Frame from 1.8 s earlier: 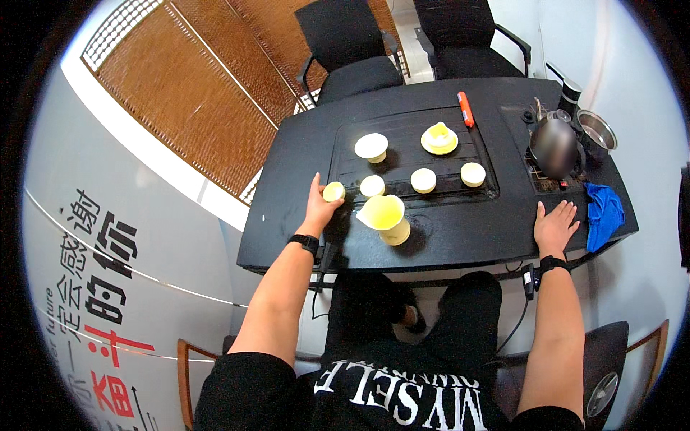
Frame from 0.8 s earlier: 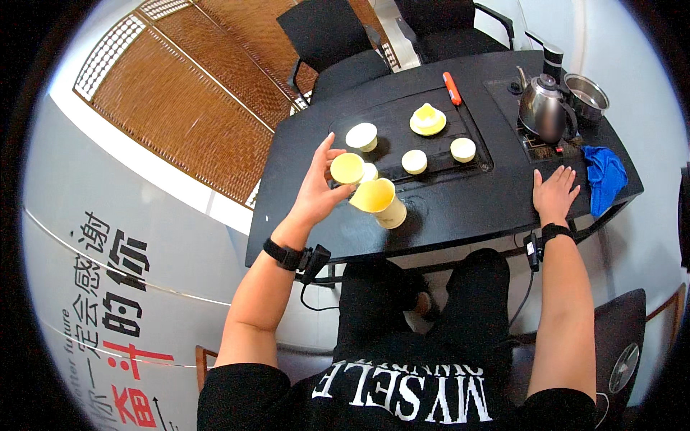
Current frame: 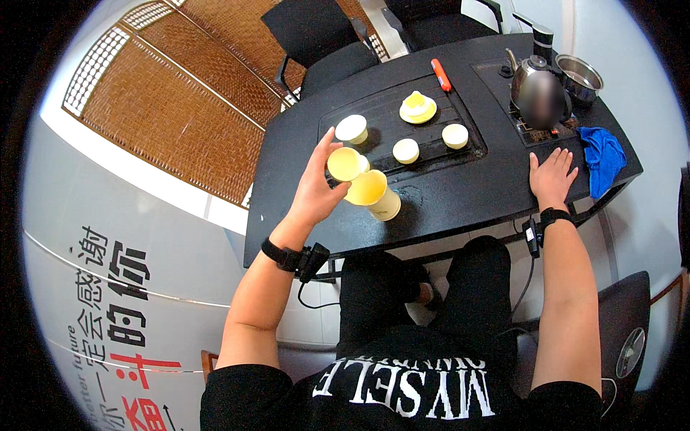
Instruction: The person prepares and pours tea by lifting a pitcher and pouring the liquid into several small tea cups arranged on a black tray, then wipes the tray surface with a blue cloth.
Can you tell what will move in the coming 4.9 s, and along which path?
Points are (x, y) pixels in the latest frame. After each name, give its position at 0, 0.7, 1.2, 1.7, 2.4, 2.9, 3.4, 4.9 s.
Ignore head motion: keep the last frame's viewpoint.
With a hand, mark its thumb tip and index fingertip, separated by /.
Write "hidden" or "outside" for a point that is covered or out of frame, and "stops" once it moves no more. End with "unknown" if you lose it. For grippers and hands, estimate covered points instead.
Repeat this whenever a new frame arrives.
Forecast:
small yellow tea cup: (344, 164) (343, 162) (340, 159) (339, 157) (325, 155) (323, 180) (329, 180) hidden
small yellow tea cup: (363, 164) (363, 164) (363, 164) (363, 164) (363, 164) (363, 164) (363, 164) (333, 163)
left hand: (348, 182)/(331, 130) (346, 179)/(333, 127) (335, 175)/(332, 123) (327, 172)/(338, 128) (329, 170)/(308, 132) (329, 188)/(310, 165) (339, 186)/(319, 159) (340, 177)/(330, 149)

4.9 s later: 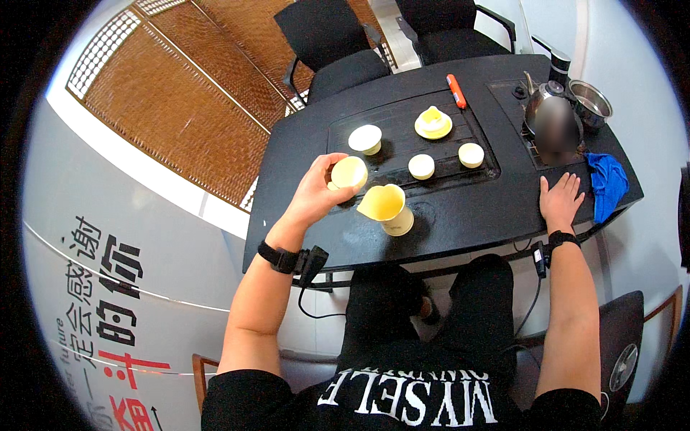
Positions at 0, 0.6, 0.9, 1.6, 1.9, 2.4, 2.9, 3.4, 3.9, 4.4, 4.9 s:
small yellow tea cup: (349, 173) (360, 176) (366, 179) (368, 179) (368, 176) (366, 172) (367, 169) (367, 168) (371, 168) (375, 180) (366, 173)
left hand: (356, 188)/(346, 159) (367, 193)/(354, 151) (371, 196)/(359, 152) (368, 197)/(361, 149) (367, 195)/(361, 146) (363, 191)/(358, 139) (362, 187)/(361, 135) (358, 183)/(362, 133) (354, 181)/(372, 137) (360, 193)/(379, 159) (368, 184)/(362, 160)

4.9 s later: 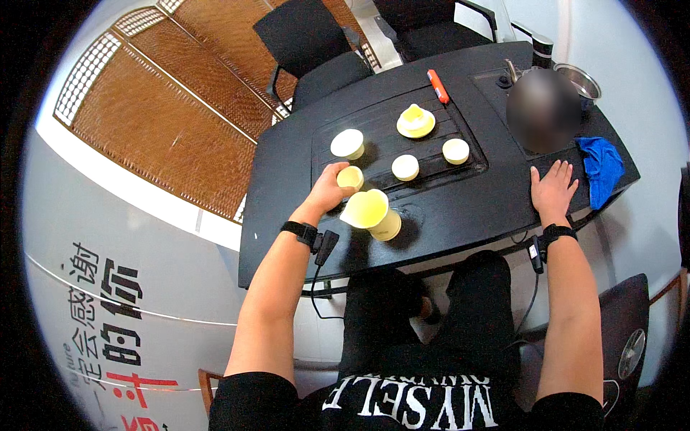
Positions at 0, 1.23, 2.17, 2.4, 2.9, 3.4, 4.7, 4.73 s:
small yellow tea cup: (405, 167) (405, 167) (412, 166) (408, 165) (371, 164) (344, 190) (329, 177) (328, 177)
left hand: (354, 189)/(346, 165) (276, 230)/(283, 239) (307, 226)/(287, 222) stops
right hand: (536, 169)/(562, 161) (538, 178)/(561, 165) (427, 175)/(441, 144) (424, 174)/(434, 149) (401, 167)/(407, 136) (383, 193)/(384, 150) (376, 182)/(363, 132) (376, 181)/(362, 131)

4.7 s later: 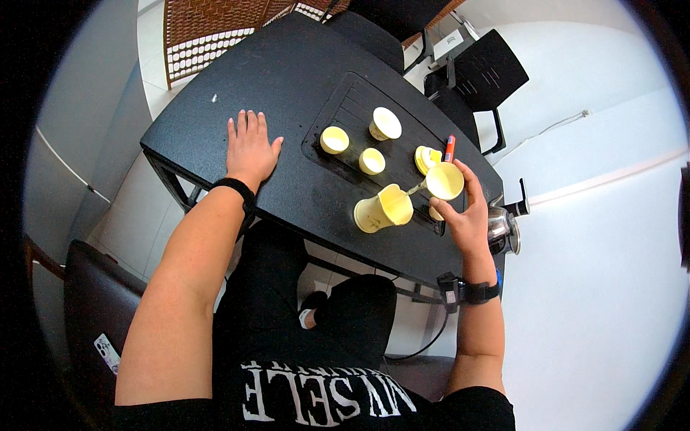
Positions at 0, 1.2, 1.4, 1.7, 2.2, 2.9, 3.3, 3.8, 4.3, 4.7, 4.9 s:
small yellow tea cup: (444, 181) (438, 181) (424, 185) (408, 186) stops
small yellow tea cup: (434, 213) (434, 213) (434, 213) (434, 213) (434, 213) (433, 208) (438, 206) (449, 199) (433, 195) (430, 189) (429, 190)
right hand: (433, 201)/(456, 163) (425, 196)/(445, 170) (411, 190)/(427, 178) (394, 191)/(413, 182) (400, 198)/(426, 186) (422, 208)/(440, 208) (426, 208)/(446, 206) (437, 205)/(456, 190) (422, 209)/(440, 184) (417, 206)/(440, 178) (416, 206)/(439, 177)

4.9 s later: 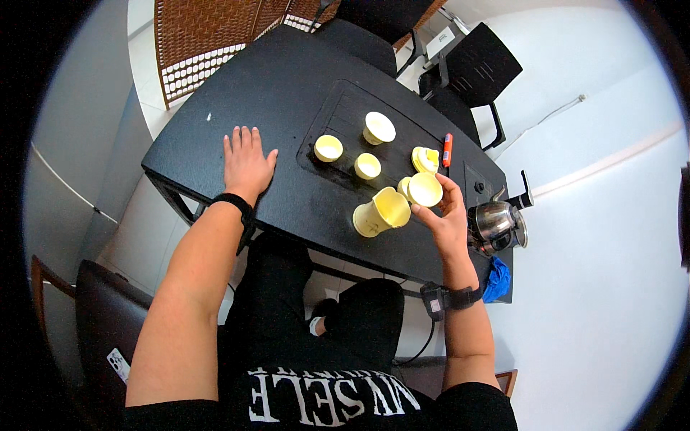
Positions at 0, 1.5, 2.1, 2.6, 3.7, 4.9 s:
small yellow tea cup: (425, 190) (439, 180) (438, 178) (436, 178) (443, 206) (441, 207)
right hand: (413, 207)/(435, 176) (428, 201)/(452, 163) (429, 201)/(451, 161) (429, 201)/(450, 160) (428, 208)/(446, 205) (450, 254)/(464, 251)

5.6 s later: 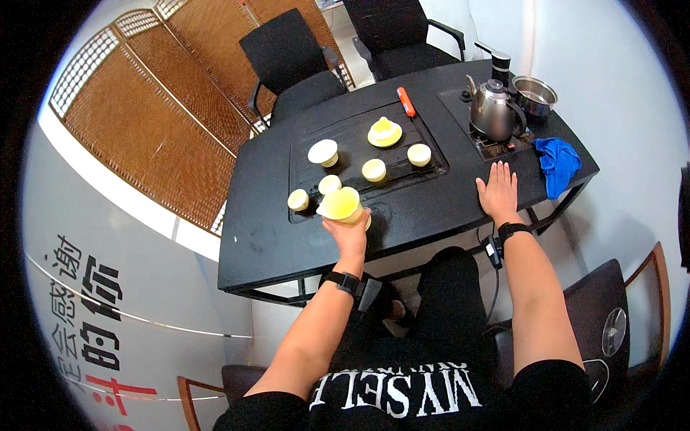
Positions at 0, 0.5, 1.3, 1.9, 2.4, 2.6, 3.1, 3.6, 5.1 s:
yellow spouted pitcher: (343, 207) (332, 214) (324, 212) (266, 210) (256, 212) (258, 212) (263, 208) (263, 208) (253, 205)
left hand: (369, 212)/(328, 204) (344, 230)/(321, 203) (350, 218)/(309, 212) (282, 224)/(262, 202) (265, 223)/(251, 200) (266, 222)/(254, 200) (269, 219)/(259, 196) (268, 219)/(259, 195) (259, 216)/(250, 191)

